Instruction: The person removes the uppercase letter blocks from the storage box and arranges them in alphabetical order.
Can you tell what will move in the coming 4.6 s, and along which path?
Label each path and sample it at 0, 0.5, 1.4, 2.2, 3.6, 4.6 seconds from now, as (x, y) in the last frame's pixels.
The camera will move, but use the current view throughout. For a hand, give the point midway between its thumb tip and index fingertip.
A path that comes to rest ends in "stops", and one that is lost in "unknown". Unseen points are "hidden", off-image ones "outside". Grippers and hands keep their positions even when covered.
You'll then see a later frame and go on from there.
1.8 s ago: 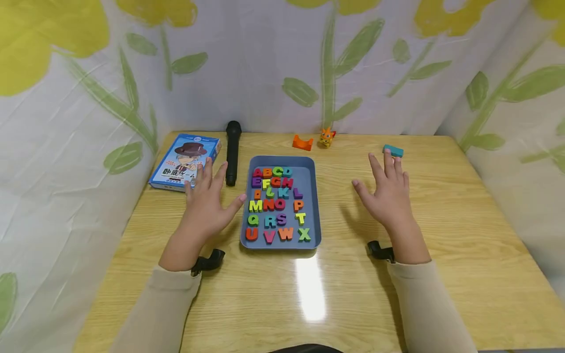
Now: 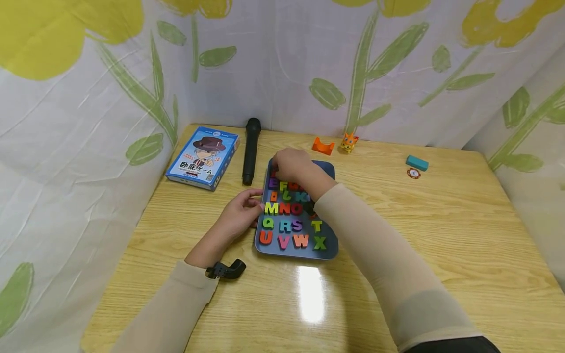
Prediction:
red letter A block: hidden (289, 154) (347, 177) hidden (349, 179) (349, 179)
orange letter B block: (285, 175) (285, 175) (285, 175) (285, 175) (320, 156) (360, 179)
right hand: (270, 174) (285, 159) (341, 180) (294, 158) (313, 160) (351, 180)

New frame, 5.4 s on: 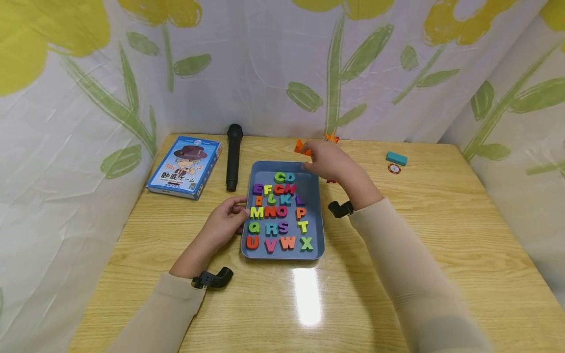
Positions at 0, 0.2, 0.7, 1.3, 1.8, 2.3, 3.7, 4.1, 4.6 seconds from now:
green letter C block: (280, 177) (280, 177) (278, 177) (292, 161) (354, 170) (354, 176) stops
teal letter D block: (290, 177) (290, 177) (290, 177) (290, 177) (290, 177) (290, 177) hidden (288, 177) (300, 159)
right hand: (295, 161) (280, 171) (274, 180) (287, 164) (346, 171) (346, 177) (281, 176) (282, 180) (296, 163)

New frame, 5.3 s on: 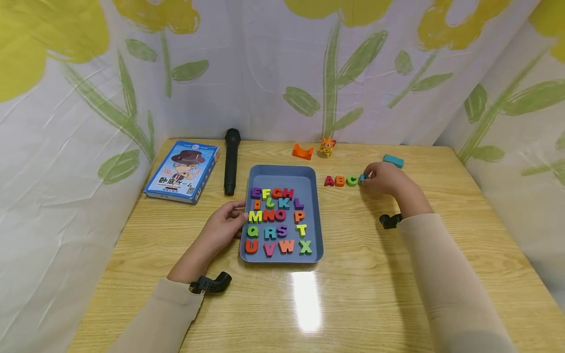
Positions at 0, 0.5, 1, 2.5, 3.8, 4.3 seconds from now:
purple letter E block: (256, 193) (256, 193) (256, 193) (255, 192) (330, 192) (328, 192)
right hand: (355, 180) (354, 181) (355, 181) (250, 192) (325, 195) (323, 193)

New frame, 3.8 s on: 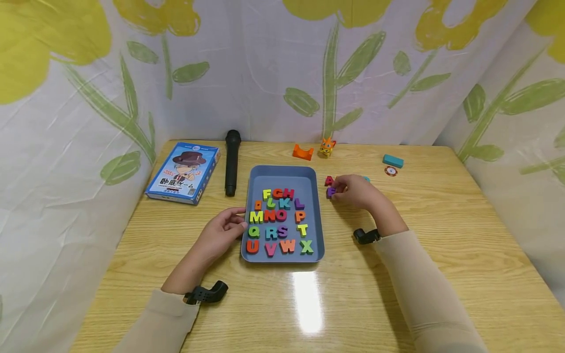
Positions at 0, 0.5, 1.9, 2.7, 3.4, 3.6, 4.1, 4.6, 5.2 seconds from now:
yellow letter F block: (267, 194) (267, 194) (267, 194) (265, 192) (330, 175) (341, 183) (342, 193) stops
right hand: (326, 195) (323, 193) (263, 190) (261, 191) (323, 176) (334, 184) (337, 193) (337, 191) (298, 172)

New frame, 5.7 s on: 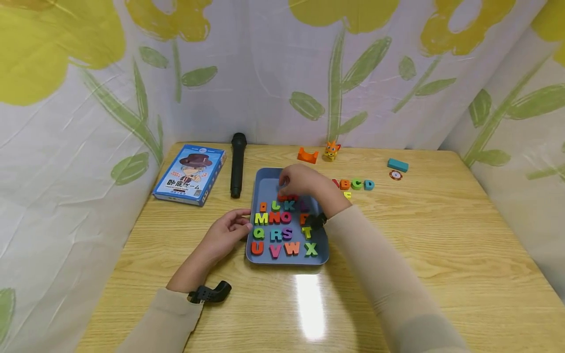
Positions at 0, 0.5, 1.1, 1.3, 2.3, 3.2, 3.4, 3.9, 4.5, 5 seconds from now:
red-orange letter G block: (282, 196) (283, 192) (296, 181) (327, 178) (360, 196) stops
magenta letter H block: (292, 197) (292, 197) (292, 197) (292, 197) (292, 197) (292, 197) (292, 197) (294, 196) (294, 195) (326, 175)
right hand: (274, 189) (276, 195) (289, 185) (319, 182) (350, 198) (314, 177) (292, 180) (290, 195) (292, 197) (322, 177)

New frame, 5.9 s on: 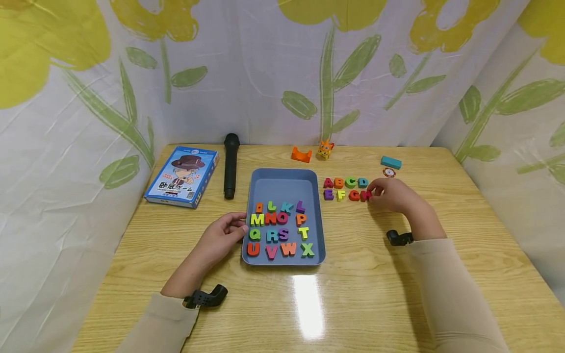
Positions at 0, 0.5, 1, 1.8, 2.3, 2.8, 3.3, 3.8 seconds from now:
orange letter I block: (260, 208) (260, 208) (260, 208) (258, 207) (259, 206) (286, 180) (332, 200) (331, 207)
right hand: (360, 196) (362, 194) (310, 178) (252, 208) (253, 208) (279, 185) (325, 202) (323, 209)

